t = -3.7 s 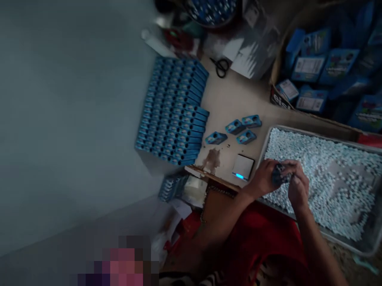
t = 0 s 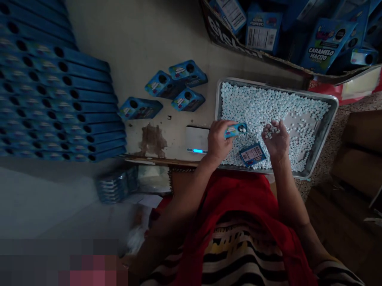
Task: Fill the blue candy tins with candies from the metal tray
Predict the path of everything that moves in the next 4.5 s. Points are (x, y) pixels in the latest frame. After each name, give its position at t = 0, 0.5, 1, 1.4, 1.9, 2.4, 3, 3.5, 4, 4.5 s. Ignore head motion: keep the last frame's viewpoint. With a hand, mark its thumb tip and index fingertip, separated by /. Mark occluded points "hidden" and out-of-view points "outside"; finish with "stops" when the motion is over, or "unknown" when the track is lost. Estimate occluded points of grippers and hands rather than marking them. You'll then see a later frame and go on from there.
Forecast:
blue candy tin: (236, 130) (180, 129) (162, 115) stops
blue candy tin: (252, 154) (250, 156) (255, 154) (252, 143) (236, 140) (237, 140) (229, 138) (194, 142) (151, 133) (151, 127)
left hand: (233, 135)/(238, 127) (184, 131)/(165, 127) (231, 149)/(225, 135) (249, 151)/(239, 131) (243, 141)/(235, 133) (236, 144)/(238, 135) (240, 142)/(234, 132) (203, 145)/(194, 138) (162, 133)/(151, 131) (150, 124)/(134, 121)
right hand: (280, 115)/(272, 125) (262, 154)/(269, 154) (250, 155)/(260, 153) (244, 148)/(250, 145) (251, 138)/(256, 132) (272, 121)/(267, 133) (263, 128)/(263, 129) (257, 138)/(258, 134) (206, 103)/(209, 64) (238, 77)/(237, 61)

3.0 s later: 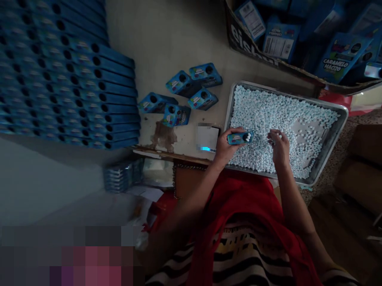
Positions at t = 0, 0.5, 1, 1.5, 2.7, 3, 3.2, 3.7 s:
blue candy tin: (239, 138) (203, 140) (160, 127) (169, 125) stops
blue candy tin: hidden hidden hidden hidden outside (222, 65) (231, 77) (244, 99)
blue candy tin: hidden hidden hidden hidden (289, 21) (281, 81) (278, 95) (265, 110)
left hand: (248, 143)/(242, 133) (213, 143)/(205, 136) (174, 129)/(164, 126) (167, 119)/(154, 115) (239, 18)/outside (235, 72)/(212, 66) (240, 85)/(220, 76) (243, 106)/(240, 104)
right hand: (271, 131)/(271, 132) (264, 141)/(265, 137) (218, 104)/(226, 68) (253, 81)/(254, 67) (289, 49)/(297, 31) (293, 87)/(290, 89) (284, 102)/(284, 102) (265, 121)/(269, 122)

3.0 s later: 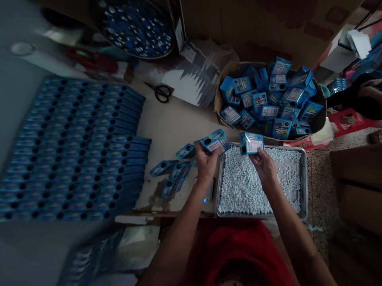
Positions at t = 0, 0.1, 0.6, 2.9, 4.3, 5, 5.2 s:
blue candy tin: (215, 143) (221, 148) (230, 159) (241, 167) (245, 178) (248, 159) (256, 169)
blue candy tin: (251, 144) (253, 150) (245, 162) (248, 172) (247, 184) (246, 165) (254, 176)
left hand: (223, 146)/(210, 143) (227, 152)/(214, 147) (230, 165)/(228, 161) (255, 172)/(246, 167) (250, 187)/(245, 173) (247, 175)/(250, 154) (254, 185)/(257, 164)
right hand: (258, 147)/(258, 147) (257, 154)/(258, 153) (246, 170)/(250, 169) (266, 170)/(261, 165) (267, 177)/(254, 179) (254, 159)/(251, 154) (265, 164)/(259, 163)

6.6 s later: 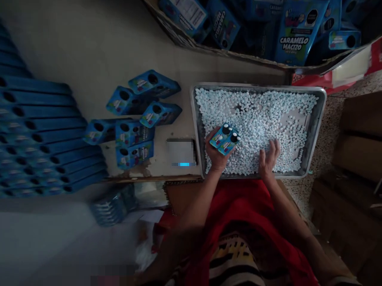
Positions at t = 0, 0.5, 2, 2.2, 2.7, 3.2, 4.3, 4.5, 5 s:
blue candy tin: (221, 135) (230, 121) (218, 130) (217, 133) (213, 129) (227, 125) (184, 95) outside (105, 37)
blue candy tin: (229, 143) (237, 132) (224, 140) (222, 143) (220, 139) hidden (217, 141) stops
left hand: (237, 142)/(217, 129) (247, 134)/(228, 120) (230, 145)/(214, 124) (231, 152)/(215, 125) (221, 138)/(211, 125) (239, 134)/(228, 117) (181, 95)/(167, 80) (103, 29)/outside (195, 123)/(171, 101)
right hand: (263, 149)/(269, 138) (262, 129)/(257, 129) (263, 128)/(258, 129) (251, 121)/(256, 115) (247, 120)/(249, 120) (302, 101)/(272, 120) (274, 121)/(273, 130) (275, 121)/(271, 126) (264, 112)/(256, 124)

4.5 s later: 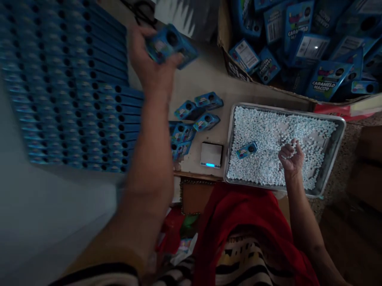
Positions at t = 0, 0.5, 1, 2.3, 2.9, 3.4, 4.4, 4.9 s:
blue candy tin: (171, 47) (190, 74) stops
blue candy tin: (247, 149) (247, 149) (248, 150) (228, 126) (173, 101) stops
blue candy tin: (245, 56) (245, 56) (245, 56) (245, 56) (246, 53) (246, 26) (167, 96) (196, 86)
blue candy tin: hidden hidden hidden outside outside outside outside (260, 78)
left hand: (191, 69)/(166, 45) (233, 134)/(223, 117) (247, 151)/(251, 144) (228, 130)/(232, 118) (177, 109)/(172, 96) (212, 78)/(200, 52) (182, 99)/(180, 95) (206, 94)/(206, 99)
right hand: (298, 141)/(294, 145) (294, 134)/(284, 142) (267, 137)/(262, 150) (270, 142)/(272, 139) (245, 63)/(254, 53) (240, 48)/(258, 39) outside (259, 97)/(271, 87)

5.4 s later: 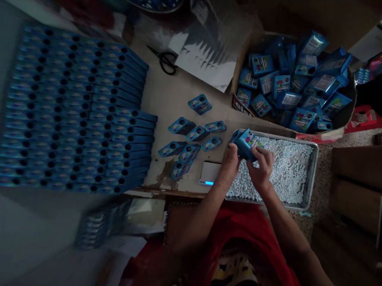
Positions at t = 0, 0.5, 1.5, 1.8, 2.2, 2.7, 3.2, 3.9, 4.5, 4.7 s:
blue candy tin: (236, 139) (226, 160) (249, 165) (250, 159) (258, 166) (257, 168) (250, 161) (260, 154) (252, 161) (253, 161)
blue candy tin: (249, 145) (231, 160) (251, 163) (254, 167) (260, 173) (259, 175) (252, 168) (262, 161) (253, 168) (254, 168)
left hand: (240, 142)/(242, 145) (229, 158)/(221, 155) (250, 165)/(246, 158) (255, 173)/(247, 158) (256, 177)/(258, 161) (257, 180)/(257, 163) (250, 174)/(250, 158) (266, 167)/(256, 152) (248, 173)/(251, 158) (250, 173)/(252, 157)
right hand: (252, 158)/(251, 148) (250, 167)/(242, 162) unknown

